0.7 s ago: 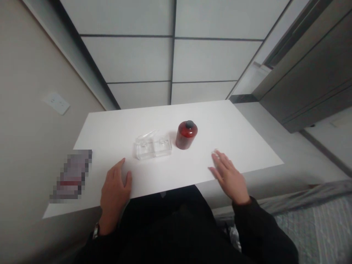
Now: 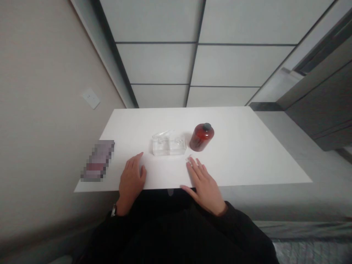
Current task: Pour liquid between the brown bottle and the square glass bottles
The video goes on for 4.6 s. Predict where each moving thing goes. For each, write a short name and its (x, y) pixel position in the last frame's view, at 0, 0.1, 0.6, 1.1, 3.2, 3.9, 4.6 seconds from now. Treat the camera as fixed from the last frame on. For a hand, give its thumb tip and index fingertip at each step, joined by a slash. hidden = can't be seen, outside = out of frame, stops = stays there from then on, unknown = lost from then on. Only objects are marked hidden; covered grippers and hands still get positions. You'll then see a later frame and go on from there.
crumpled white tissue: (189, 159) (169, 162) (195, 158) (251, 155) stops
left hand: (143, 166)/(142, 154) (142, 166)/(142, 154) (142, 166)/(142, 154) (142, 165)/(142, 154) (136, 47)/(126, 54) (154, 110)/(152, 111) (153, 136)/(155, 136)
right hand: (181, 185)/(186, 162) (163, 193)/(165, 167) (192, 183)/(193, 162) (254, 163)/(248, 163) unknown

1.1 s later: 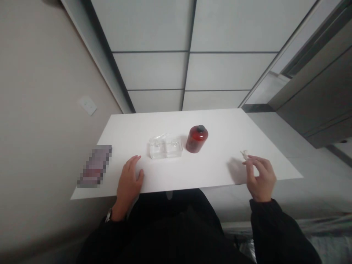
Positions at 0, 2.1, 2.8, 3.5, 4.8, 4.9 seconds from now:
clear plastic dropper: (157, 139) (157, 139) (157, 139) (157, 139) (149, 128) (147, 124)
left hand: (140, 169)/(140, 158) (131, 58)/(122, 64) (150, 115)/(148, 116) (150, 140)/(152, 140) (147, 129)/(144, 128) (145, 126)/(142, 124)

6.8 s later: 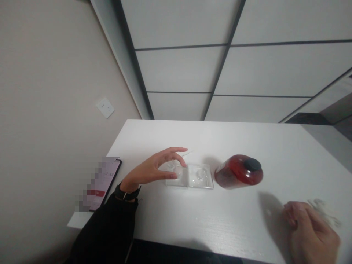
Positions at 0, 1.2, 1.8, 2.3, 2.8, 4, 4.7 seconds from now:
clear plastic dropper: (185, 154) (179, 156) (171, 140) (199, 161) (204, 163) (203, 171) (203, 171)
left hand: (181, 178)/(187, 154) (170, 161)/(178, 162) (168, 145)/(165, 139) (195, 159)/(188, 151) (204, 163)/(199, 150) (198, 180)/(197, 142) (187, 184)/(172, 143)
right hand: (295, 200)/(289, 219) (297, 200)/(290, 220) (300, 201)/(290, 219) (306, 204)/(290, 219) (305, 203)/(288, 217) (305, 202)/(289, 217) (288, 209)/(276, 215)

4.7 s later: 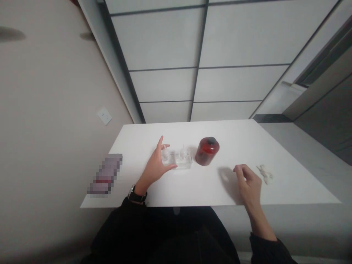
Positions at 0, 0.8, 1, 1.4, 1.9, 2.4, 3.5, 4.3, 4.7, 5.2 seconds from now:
crumpled white tissue: (265, 173) (265, 173) (265, 173) (262, 169) (257, 178) (228, 172) (235, 184) (245, 171) (259, 174) (259, 174)
left hand: (175, 165)/(162, 136) (176, 161)/(165, 132) (175, 160)/(165, 132) (174, 157)/(164, 130) stops
right hand: (234, 165)/(233, 175) (191, 168)/(190, 160) (231, 169)/(226, 165) (257, 178)/(256, 168) (253, 186)/(256, 172) (221, 191)/(224, 172) (234, 205)/(233, 183) (239, 189)/(238, 172) (187, 232)/(174, 209) (170, 227)/(164, 206)

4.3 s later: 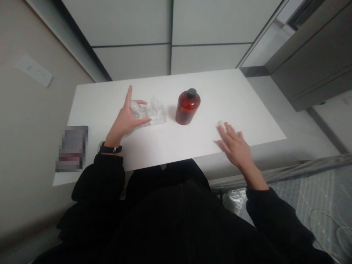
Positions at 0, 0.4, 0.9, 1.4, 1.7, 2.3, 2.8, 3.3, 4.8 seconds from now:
crumpled white tissue: (221, 125) (233, 125) stops
brown bottle: (188, 108) (188, 108) (188, 108) (188, 108) (181, 110) (181, 110) (182, 110) (181, 111) (178, 109)
right hand: (214, 142)/(214, 127) (159, 193)/(144, 175) (147, 188)/(136, 173) (185, 95)/(187, 91) (187, 96)/(184, 96) (191, 96)/(182, 99) (190, 99)/(182, 99) (189, 99)/(184, 98) (183, 100)/(184, 96)

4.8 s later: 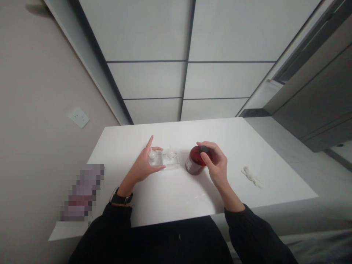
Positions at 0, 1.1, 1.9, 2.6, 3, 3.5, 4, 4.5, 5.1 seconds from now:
clear plastic dropper: (171, 154) (171, 154) (170, 156) (172, 144) stops
black bottle cap: (204, 150) (196, 147) hidden hidden hidden hidden hidden hidden hidden
right hand: (201, 152)/(201, 147) (194, 146)/(195, 144) (172, 158)/(170, 153) (169, 150)/(172, 147) stops

